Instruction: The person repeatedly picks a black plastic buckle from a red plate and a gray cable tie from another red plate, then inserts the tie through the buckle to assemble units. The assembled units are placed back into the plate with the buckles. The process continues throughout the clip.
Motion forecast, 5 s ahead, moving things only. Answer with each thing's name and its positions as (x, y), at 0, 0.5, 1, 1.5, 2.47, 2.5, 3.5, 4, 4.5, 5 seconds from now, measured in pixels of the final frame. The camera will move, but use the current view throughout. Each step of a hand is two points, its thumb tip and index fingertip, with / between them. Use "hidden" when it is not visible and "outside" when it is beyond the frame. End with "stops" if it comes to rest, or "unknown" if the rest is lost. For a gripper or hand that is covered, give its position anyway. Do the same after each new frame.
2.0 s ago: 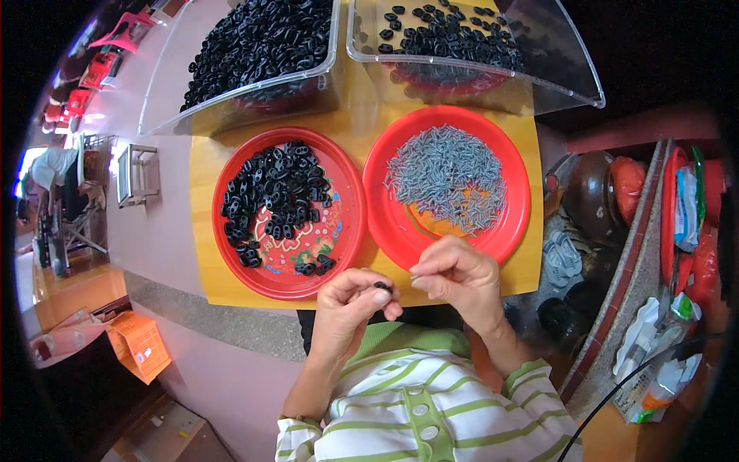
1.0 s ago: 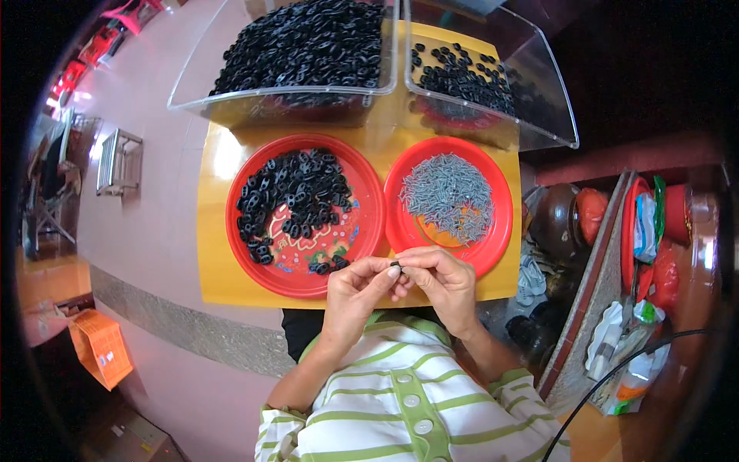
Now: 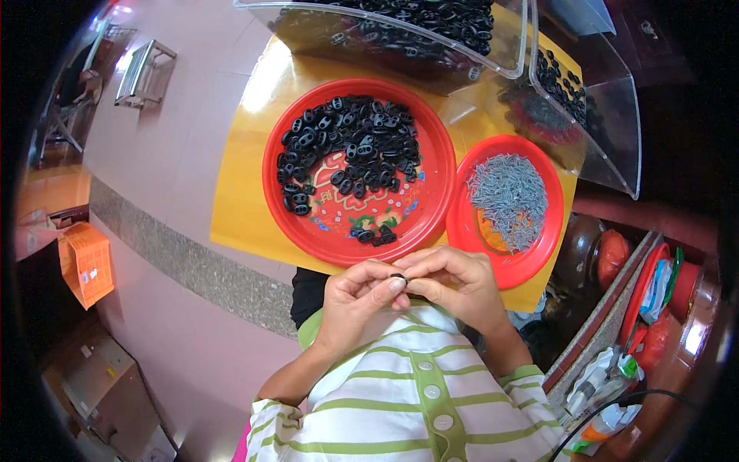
small black plastic buckle insert: (398, 277) (390, 292) hidden hidden (399, 236) (398, 236) (399, 227) hidden hidden hidden
black oval plastic buckle: hidden hidden (385, 213) (415, 232) (415, 231) (415, 231) (411, 227) (411, 228) (406, 227) (423, 233)
left hand: (396, 284)/(403, 277) (392, 300)/(396, 293) (397, 293)/(401, 286) (395, 242)/(398, 238) (398, 243)/(404, 233) (397, 243)/(403, 233) (397, 234)/(404, 225) (400, 234)/(408, 226) (386, 219)/(397, 227) (408, 244)/(409, 216)
right hand: (418, 277)/(412, 269) (373, 245)/(373, 234) (393, 220)/(396, 209) (429, 229)/(416, 221) (428, 240)/(418, 223) (428, 240)/(418, 223) (422, 237)/(414, 218) (421, 241)/(417, 220) (409, 246)/(421, 212) (425, 253)/(435, 223)

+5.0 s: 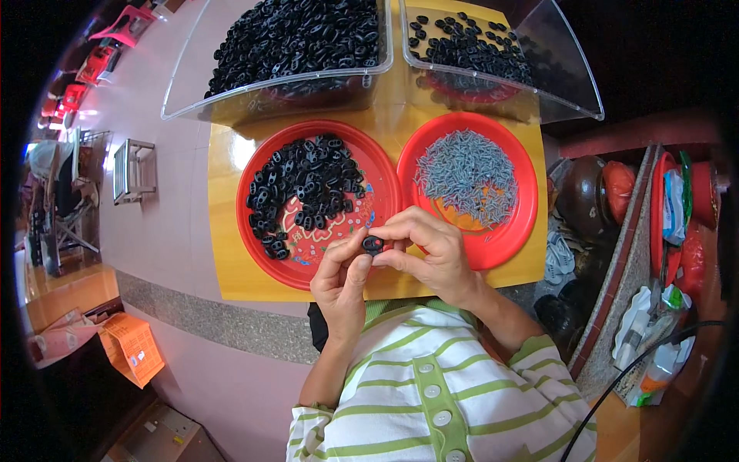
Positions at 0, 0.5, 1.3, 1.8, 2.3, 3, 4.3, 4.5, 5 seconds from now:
black oval plastic buckle: (373, 244) (391, 286) hidden hidden hidden hidden hidden hidden hidden
small black plastic buckle insert: hidden hidden hidden hidden (343, 211) (373, 234) (372, 243) (372, 244) (351, 251)
thin gray pin: hidden hidden hidden hidden hidden hidden (378, 239) (372, 242) (360, 249)
left hand: (364, 257)/(358, 233) (387, 293)/(381, 279) (340, 218)/(335, 195) (333, 227)/(330, 207) (340, 218)/(336, 207) (373, 239)/(369, 231) (368, 250)/(372, 239) (370, 251)/(373, 239) (350, 258)/(352, 245)
right hand: (381, 261)/(378, 231) (394, 298)/(397, 276) (537, 77)/(542, 56) (441, 226)/(446, 220) (437, 221)/(442, 217) (433, 227)/(428, 216) (387, 241)/(382, 235) (387, 243)/(382, 239) (376, 237)/(368, 224)

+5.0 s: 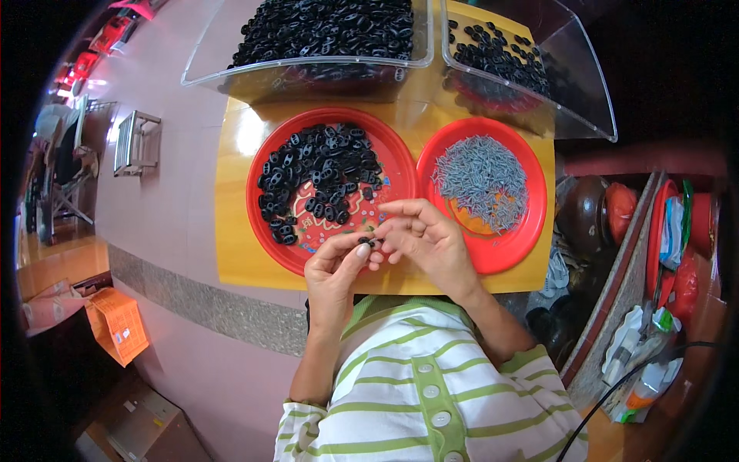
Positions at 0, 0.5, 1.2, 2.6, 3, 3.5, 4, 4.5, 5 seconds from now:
small black plastic buckle insert: (365, 241) (358, 263) (361, 247) (376, 240) (377, 239) hidden hidden hidden hidden
black oval plastic buckle: hidden (347, 219) (373, 226) (390, 233) (387, 233) (385, 236) (392, 233) (418, 262) (486, 132)
left hand: (363, 249)/(366, 235) (356, 269)/(359, 257) (358, 252)/(362, 241) (374, 248)/(376, 237) (375, 248)/(376, 235) (373, 244)/(379, 235) (378, 243)/(382, 226) (411, 268)/(412, 256) (369, 222)/(364, 206)
right hand: (394, 230)/(386, 216) (355, 222)/(352, 212) (386, 235)/(382, 219) (399, 242)/(394, 225) (399, 241)/(393, 228) (394, 247)/(391, 231) (394, 255)/(399, 229) (417, 274)/(419, 256) (489, 145)/(491, 125)

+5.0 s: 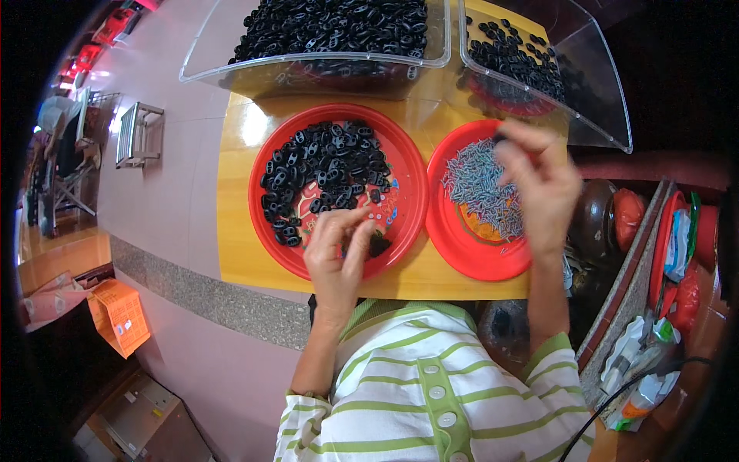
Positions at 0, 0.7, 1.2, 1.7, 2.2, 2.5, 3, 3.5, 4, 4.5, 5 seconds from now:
small black plastic buckle insert: hidden hidden (408, 254) (415, 260) (425, 253) (427, 257) (434, 262) (446, 253) hidden hidden hidden
left hand: (374, 227)/(369, 211) (376, 206)/(372, 198) (407, 260)/(399, 253) (416, 266)/(414, 254) (425, 261)/(427, 248) (427, 264)/(428, 249) (431, 265)/(433, 259) (448, 263)/(452, 245) (461, 260)/(464, 250) (461, 249)/(457, 247) (461, 242)/(465, 231)
right hand: (502, 153)/(505, 130) (485, 215)/(488, 210) (458, 227)/(464, 223) (474, 224)/(474, 215) (481, 232)/(483, 224) (476, 245)/(478, 237) (476, 254)/(479, 246) (477, 253)/(477, 246) (477, 254)/(470, 253) (475, 253)/(476, 247) (482, 248)/(487, 242)

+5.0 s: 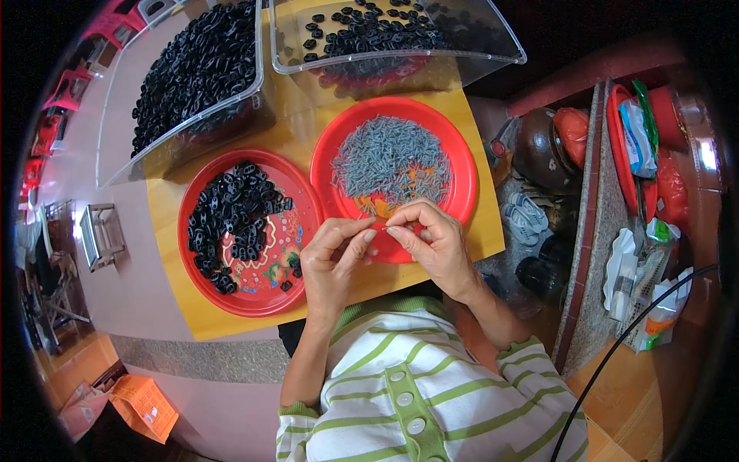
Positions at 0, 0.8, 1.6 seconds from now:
small black plastic buckle insert: hidden (345, 249) (319, 267)
thin gray pin: (383, 228) (371, 230) (329, 258)
left hand: (370, 233)/(371, 221) (346, 256)/(343, 227) (314, 268)/(316, 256)
right hand: (394, 232)/(398, 224) (382, 233)/(380, 226) (340, 259)/(340, 252)

